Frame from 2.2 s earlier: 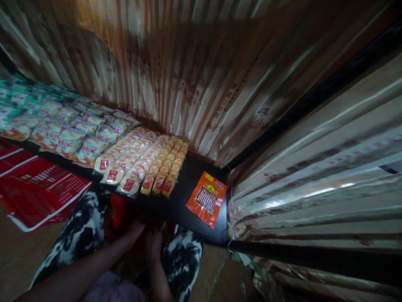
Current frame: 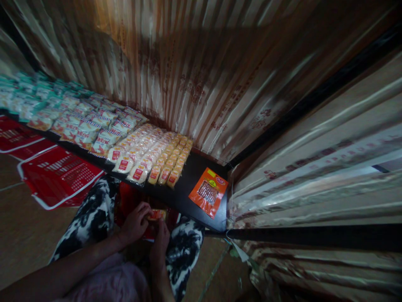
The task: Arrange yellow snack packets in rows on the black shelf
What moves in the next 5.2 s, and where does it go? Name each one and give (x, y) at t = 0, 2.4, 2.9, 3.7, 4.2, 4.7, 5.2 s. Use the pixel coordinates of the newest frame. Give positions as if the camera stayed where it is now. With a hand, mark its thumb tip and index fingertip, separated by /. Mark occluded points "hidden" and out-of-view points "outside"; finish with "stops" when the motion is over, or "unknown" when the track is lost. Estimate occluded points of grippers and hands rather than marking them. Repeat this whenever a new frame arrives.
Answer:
right hand: (161, 220)/(153, 221) (159, 221)/(154, 219) (159, 220)/(158, 214) (159, 221)/(159, 214) (156, 220)/(159, 211) (158, 220)/(161, 213) (161, 220)/(163, 212)

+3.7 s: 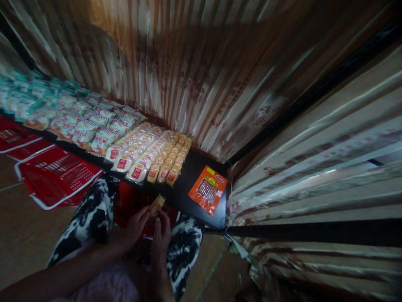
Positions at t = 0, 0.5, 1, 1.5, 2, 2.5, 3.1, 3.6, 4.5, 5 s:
yellow snack packet: (156, 206) (159, 208) (162, 209) (161, 209) (163, 202) (167, 191) (170, 183) (170, 181) stops
left hand: (149, 213)/(151, 208) (149, 221)/(155, 207) (151, 225)/(158, 208) (151, 218)/(155, 209) (153, 211)/(157, 203) (158, 199)/(162, 192) (161, 193)/(165, 185) (160, 191)/(165, 183) (167, 186)/(171, 184) (166, 187)/(169, 186)
right hand: (159, 219)/(158, 212) (155, 218)/(159, 209) (158, 218)/(161, 211) (161, 219)/(163, 211) (163, 213)/(166, 206) (168, 200)/(172, 193) (172, 192)/(173, 186) stops

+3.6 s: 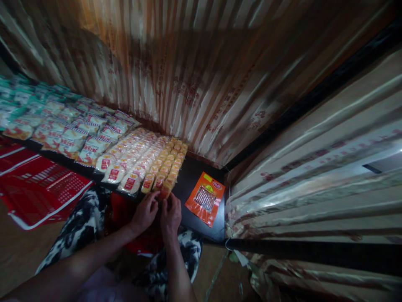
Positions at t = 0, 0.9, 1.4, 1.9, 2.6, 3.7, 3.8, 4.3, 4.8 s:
left hand: (155, 203)/(160, 193) (161, 198)/(167, 195) (160, 199)/(165, 197) stops
right hand: (167, 201)/(169, 193) (168, 201)/(169, 194) (168, 201)/(169, 193) (176, 197)/(177, 190) (171, 187)/(175, 179) (173, 183)/(176, 176) stops

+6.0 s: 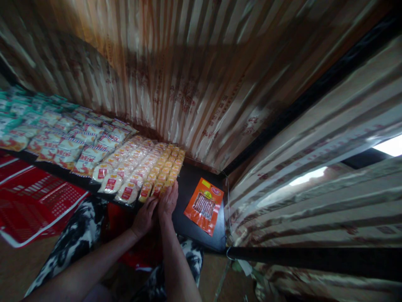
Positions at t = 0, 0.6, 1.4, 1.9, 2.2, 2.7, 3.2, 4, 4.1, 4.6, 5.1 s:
left hand: (155, 210)/(159, 200) (156, 210)/(159, 200) (156, 210)/(160, 200) (156, 209)/(160, 200) (156, 209)/(160, 200) (154, 209)/(160, 201) (153, 209)/(160, 201) (153, 212)/(158, 205) (153, 214)/(158, 207) (150, 227)/(157, 223) (151, 230)/(157, 228)
right hand: (171, 188)/(174, 181) (170, 188)/(174, 182) (170, 189)/(174, 181) (169, 188)/(174, 181) (169, 188)/(174, 181) (170, 200)/(174, 191) (168, 200)/(171, 191) (168, 201)/(172, 192) (169, 201)/(172, 192) (180, 207)/(182, 199) (173, 223)/(164, 222)

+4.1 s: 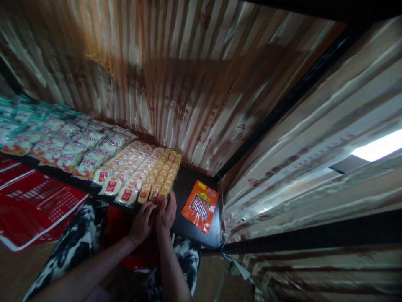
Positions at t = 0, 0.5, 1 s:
left hand: (152, 214)/(157, 208) (149, 226)/(156, 223) (150, 229)/(156, 228)
right hand: (167, 201)/(170, 193) (178, 207)/(179, 200) (171, 221)/(163, 221)

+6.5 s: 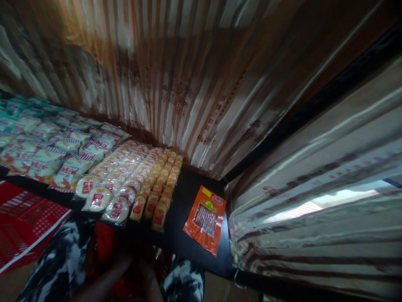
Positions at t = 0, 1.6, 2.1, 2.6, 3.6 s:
yellow snack packet: hidden (132, 253) (129, 252) (127, 257) (128, 263)
left hand: (140, 249)/(141, 243) (134, 260)/(133, 256) (129, 250)/(131, 248) unknown

